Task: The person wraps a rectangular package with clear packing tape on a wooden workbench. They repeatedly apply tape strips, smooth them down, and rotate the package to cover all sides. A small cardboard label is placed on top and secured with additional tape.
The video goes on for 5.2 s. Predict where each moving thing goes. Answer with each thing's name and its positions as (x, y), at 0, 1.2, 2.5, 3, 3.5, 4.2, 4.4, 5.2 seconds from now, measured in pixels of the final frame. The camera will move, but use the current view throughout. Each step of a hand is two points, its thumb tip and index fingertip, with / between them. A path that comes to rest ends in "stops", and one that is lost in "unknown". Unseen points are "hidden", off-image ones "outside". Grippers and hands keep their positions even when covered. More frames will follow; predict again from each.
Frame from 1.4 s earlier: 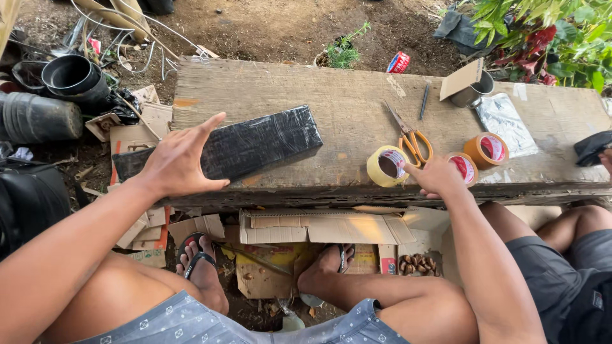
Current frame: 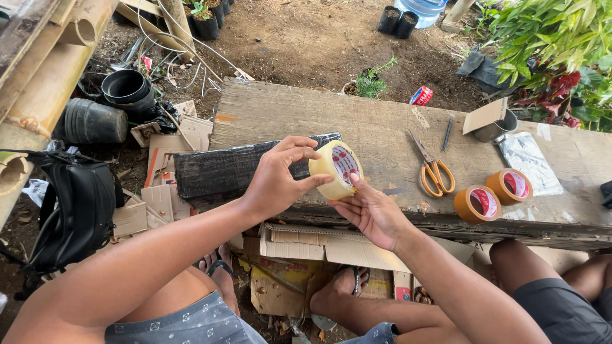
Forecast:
black plastic-wrapped rectangular package: (244, 170) (274, 168) (270, 162) (270, 161) (269, 162) (267, 165) (270, 163) (274, 160)
clear packing tape roll: (336, 170) (348, 185) (353, 186) (353, 187) (351, 192) (353, 192) (354, 194) (352, 183)
left hand: (327, 180)/(319, 156) (338, 126)/(330, 129) (342, 121)/(336, 122) (337, 138)/(345, 114) (325, 176)/(345, 128) (327, 178)/(348, 140) (331, 176)/(352, 140) (334, 160)/(346, 123)
right hand: (358, 175)/(339, 185) (352, 185)/(346, 187) (357, 183)/(351, 187) (358, 185)/(351, 190) (355, 189)/(350, 194) (360, 185)/(351, 191) (359, 185)/(351, 192) (362, 175)/(351, 182)

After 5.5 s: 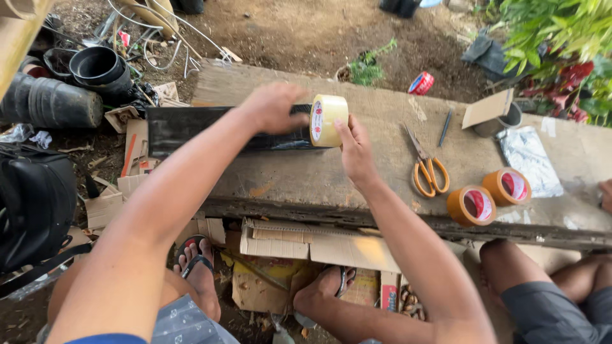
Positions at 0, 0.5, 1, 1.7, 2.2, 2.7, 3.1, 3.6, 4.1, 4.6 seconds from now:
black plastic-wrapped rectangular package: (234, 129) (235, 120) (238, 122) (248, 123) (246, 121) (252, 140) (253, 150) (249, 131) (247, 127) (252, 128)
clear packing tape roll: (329, 120) (327, 142) (327, 156) (332, 157) (327, 166) (332, 180) (341, 158) (341, 146) (335, 165) (333, 185)
left hand: (308, 131)/(305, 96) (299, 150)/(305, 94) (290, 155)/(326, 95) (299, 153)/(332, 102) (307, 147)/(341, 144) (304, 160)/(336, 109) (308, 156)/(324, 122) (307, 164)/(322, 115) stops
right hand: (341, 121)/(329, 116) (343, 146)/(335, 148) (343, 159)/(334, 161) (347, 161)/(337, 162) (341, 165)/(333, 168) (345, 181)/(336, 184) (353, 164)/(343, 163) (356, 153)/(347, 154) (352, 172)/(343, 173) (350, 186)/(339, 186)

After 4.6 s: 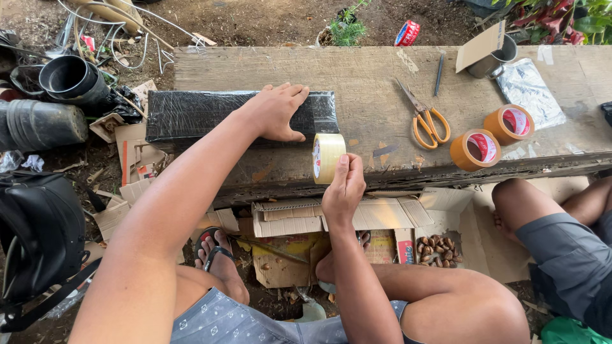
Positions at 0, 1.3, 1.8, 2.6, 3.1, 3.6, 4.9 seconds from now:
black plastic-wrapped rectangular package: (237, 115) (247, 143) (247, 118) (246, 121) (247, 122) (254, 119) (250, 123)
clear packing tape roll: (329, 158) (338, 171) (344, 114) (340, 146) (335, 173) (335, 175) (331, 186)
left hand: (302, 142)/(307, 87) (302, 154)/(327, 100) (310, 152)/(317, 96) (311, 155)/(311, 98) (313, 154)/(310, 98) (321, 154)/(356, 124) (332, 211)/(337, 168)
right hand: (346, 156)/(335, 158) (356, 165)/(344, 170) (362, 107)/(347, 107) (358, 152)/(344, 159) (350, 174)/(337, 182) (347, 176)/(338, 182) (392, 170)/(383, 160)

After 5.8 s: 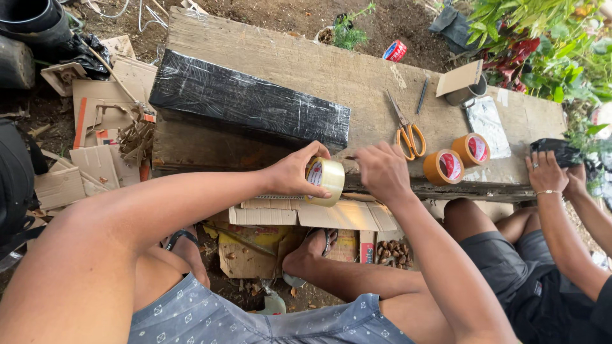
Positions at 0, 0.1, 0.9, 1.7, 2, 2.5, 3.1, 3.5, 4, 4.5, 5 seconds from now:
black plastic-wrapped rectangular package: (251, 103) (251, 103) (245, 109) (271, 125) (265, 121) (275, 132) (282, 118) stops
clear packing tape roll: (324, 181) (321, 179) (259, 245) (171, 39) (188, 63) (194, 78) (303, 90) (385, 115) (392, 118) stops
small dark cutter blade: (351, 158) (361, 157) hidden hidden hidden (379, 155) stops
black pen: (422, 96) (422, 96) (422, 96) (422, 96) (422, 96) (422, 96) (422, 96) (422, 96) (422, 96) (437, 81) (502, 73)
flat cardboard square: (459, 78) (459, 78) (459, 78) (459, 78) (459, 78) (459, 78) (459, 78) (459, 78) (459, 78) (459, 78) (473, 75)
left hand: (327, 196)/(327, 159) (324, 197)/(329, 161) (263, 261)/(276, 240) (134, 4)/(160, 10) (159, 29)/(183, 38) (177, 48)/(187, 59) (302, 151)/(290, 31) (273, 163)/(301, 96) (286, 148)/(303, 94) (297, 151)/(313, 97) (303, 148)/(323, 93)
right hand: (362, 159)/(360, 158) (365, 159)/(364, 154) (316, 156)/(317, 97) (325, 165)/(322, 106) (324, 164)/(323, 106) (227, 144)/(247, 89) (317, 81)/(306, 75) (370, 125)/(376, 115) (428, 104)/(432, 103) (434, 95)/(437, 96) (485, 74)/(501, 77)

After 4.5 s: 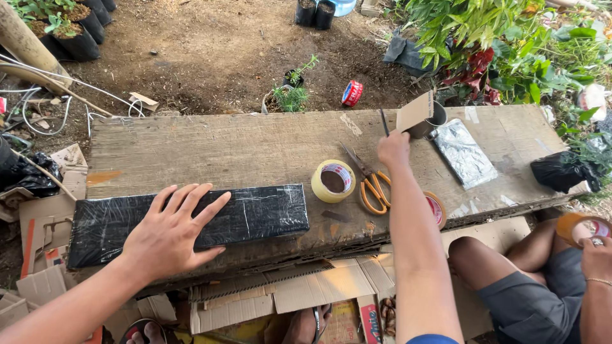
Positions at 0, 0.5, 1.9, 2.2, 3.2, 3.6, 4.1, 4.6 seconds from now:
black pen: (384, 123) (442, 110) hidden (477, 149) (452, 157) (484, 141) (433, 80) (243, 78)
flat cardboard square: (415, 111) (416, 116) (410, 112) (429, 115) (413, 137) (444, 120) hidden hidden
left hand: (223, 250)/(230, 189) (229, 246)/(237, 185) (181, 250)/(173, 184) (172, 255)/(163, 189) (145, 269)/(133, 201) (154, 266)/(144, 192) (171, 270)/(155, 187) outside
right hand: (386, 136)/(390, 136) (427, 111)/(444, 112) (425, 130)/(434, 135) (471, 147)/(462, 142) (419, 144)/(422, 152) (448, 128)/(460, 140) (406, 79)/(420, 92) (237, 109)/(255, 129)

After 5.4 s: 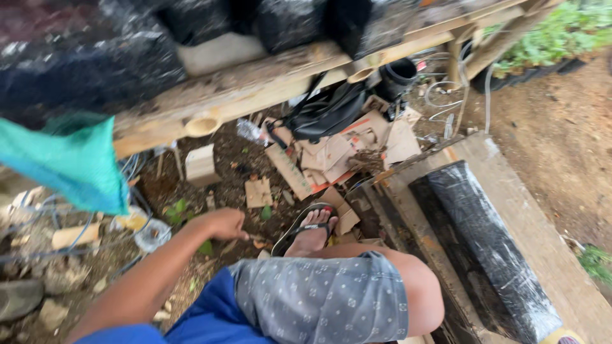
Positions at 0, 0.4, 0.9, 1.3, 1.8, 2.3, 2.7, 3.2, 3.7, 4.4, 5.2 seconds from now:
black plastic-wrapped rectangular package: (483, 253) (483, 253) (483, 253) (483, 253) (483, 253) (483, 253) (483, 253) (483, 253) (483, 253) (483, 253) (460, 256)
black pen: hidden hidden hidden hidden (398, 198) (450, 250) (507, 307) (522, 304) outside (561, 327) hidden
creased cardboard scrap: (201, 164) (201, 164) (198, 168) (227, 177) (351, 193) outside outside outside outside outside (540, 264)
left hand: (246, 239)/(234, 231) (291, 207)/(295, 171) (230, 174)/(231, 172) (230, 184)/(234, 184) (345, 236)/(349, 214) (461, 258)/(459, 244) (465, 296)/(459, 287) (464, 306)/(476, 284) (376, 208)/(370, 207) (505, 312)/(516, 294) (446, 236)/(441, 234)
right hand: (497, 263)/(488, 262) (441, 240)/(442, 229) (318, 209)/(311, 197) (334, 205)/(326, 189) (366, 210)/(370, 204) (485, 278)/(502, 268) (485, 301)/(489, 301) (480, 295)/(478, 293) (591, 300)/(582, 295) (539, 305)/(524, 299) (525, 280)/(538, 294)

